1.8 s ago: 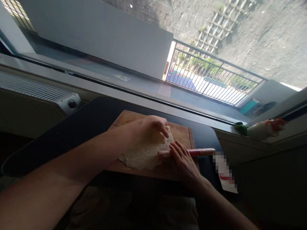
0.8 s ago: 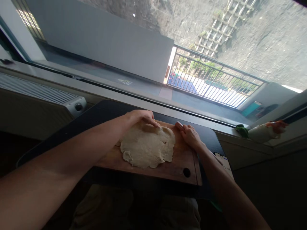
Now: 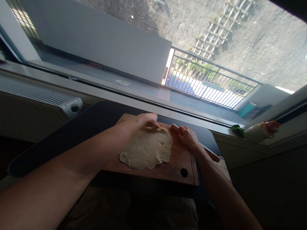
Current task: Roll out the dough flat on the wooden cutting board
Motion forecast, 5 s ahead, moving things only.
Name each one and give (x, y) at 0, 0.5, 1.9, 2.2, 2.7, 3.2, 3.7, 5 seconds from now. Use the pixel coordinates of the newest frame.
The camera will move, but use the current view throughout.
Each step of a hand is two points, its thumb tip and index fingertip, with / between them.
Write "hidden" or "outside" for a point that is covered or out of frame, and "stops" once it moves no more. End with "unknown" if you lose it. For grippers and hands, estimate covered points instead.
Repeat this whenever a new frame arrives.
flat sheet of pale dough: (146, 148) (146, 147) (145, 141) (145, 141) (145, 142) (144, 142) (145, 141) (146, 143)
left hand: (160, 129)/(155, 127) (160, 131)/(157, 131) (160, 167)/(159, 162) (160, 165)/(158, 160) (160, 163)/(158, 161) (161, 161)/(159, 159) (167, 164)/(165, 160) (170, 163)/(170, 162)
right hand: (179, 133)/(179, 131) (178, 130)/(177, 126) (169, 149)/(170, 154) (167, 151)/(169, 155) (168, 158)/(169, 162) (167, 154)/(168, 157) (176, 155)/(169, 151) (175, 159)/(171, 158)

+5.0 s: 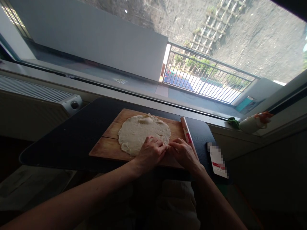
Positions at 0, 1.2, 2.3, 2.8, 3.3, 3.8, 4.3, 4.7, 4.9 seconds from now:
flat sheet of pale dough: (144, 134) (143, 135) (148, 127) (147, 140) stops
left hand: (166, 151)/(167, 150) (150, 118)/(149, 116) (139, 102)/(142, 101) unknown
right hand: (172, 147)/(168, 147) (161, 125)/(160, 128) (174, 124)/(171, 124) (163, 118)/(162, 117) (183, 134)/(185, 132) (183, 129)/(182, 121) (168, 132)/(163, 129) (165, 132)/(161, 132) (164, 131)/(160, 130)

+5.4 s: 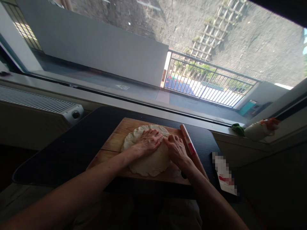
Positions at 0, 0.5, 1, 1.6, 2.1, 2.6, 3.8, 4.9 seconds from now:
left hand: (162, 141)/(163, 136) (150, 128)/(152, 126) (141, 131)/(139, 130) (148, 126)/(151, 127) (162, 140)/(165, 135) (166, 141)/(170, 135) (169, 144)/(173, 140) (170, 147)/(174, 142)
right hand: (168, 145)/(163, 141) (169, 140)/(164, 136) (168, 142)/(163, 136) (168, 142)/(163, 136) (173, 141)/(167, 137) (177, 146)/(174, 144) (175, 146)/(172, 144) (175, 153)/(172, 149)

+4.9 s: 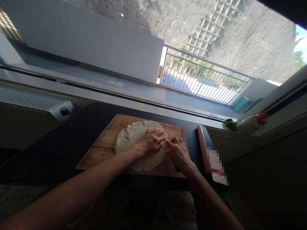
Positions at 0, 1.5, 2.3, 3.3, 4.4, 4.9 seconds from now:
wooden rolling pin: (204, 151) (194, 149) (191, 149) (188, 150) (186, 145) (183, 148)
left hand: (164, 142)/(168, 138) (168, 142)/(169, 135) (144, 133)/(147, 128) (143, 135)/(144, 138) stops
right hand: (169, 148)/(166, 144) (188, 139)/(187, 138) (169, 133)/(170, 131) (164, 133)/(170, 127) (161, 126)/(165, 123) (167, 136)/(167, 131)

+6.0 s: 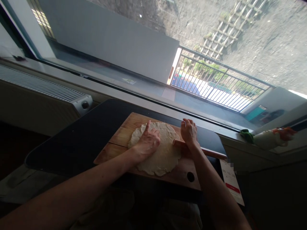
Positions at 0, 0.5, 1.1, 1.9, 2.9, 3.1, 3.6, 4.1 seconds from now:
wooden rolling pin: (200, 149) (199, 150) (201, 151) (206, 146) (207, 147) (206, 145) (204, 148) (199, 141)
left hand: (158, 138)/(158, 140) (158, 138)/(159, 140) (158, 138)/(159, 140) (174, 145)/(173, 146) (181, 152)/(180, 147) (183, 151)/(181, 145) (157, 141)/(158, 137) (157, 141)/(157, 137)
right hand: (184, 124)/(183, 121) (178, 133)/(179, 129) (178, 136)/(179, 131) (197, 131)/(196, 135) (196, 133)/(195, 136) (197, 131)/(196, 135) (184, 128)/(183, 131) (175, 124)/(175, 126)

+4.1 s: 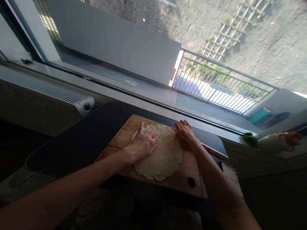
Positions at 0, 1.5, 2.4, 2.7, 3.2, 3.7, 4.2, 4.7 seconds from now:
wooden rolling pin: (201, 144) (194, 145) (192, 138) (192, 149) (193, 161) (196, 160) (195, 161) (202, 157)
left hand: (158, 144)/(158, 140) (158, 144)/(158, 140) (158, 144)/(158, 139) (157, 144)/(158, 140) (157, 144)/(158, 140) (164, 125)/(163, 127) (169, 130)/(167, 130) (168, 133)/(167, 130)
right hand: (176, 127)/(176, 128) (179, 128)/(179, 129) (179, 120)/(179, 123) (175, 144)/(177, 136) (182, 163)/(184, 150) (180, 160)/(184, 146) (184, 164)/(181, 149) (195, 148)/(196, 143)

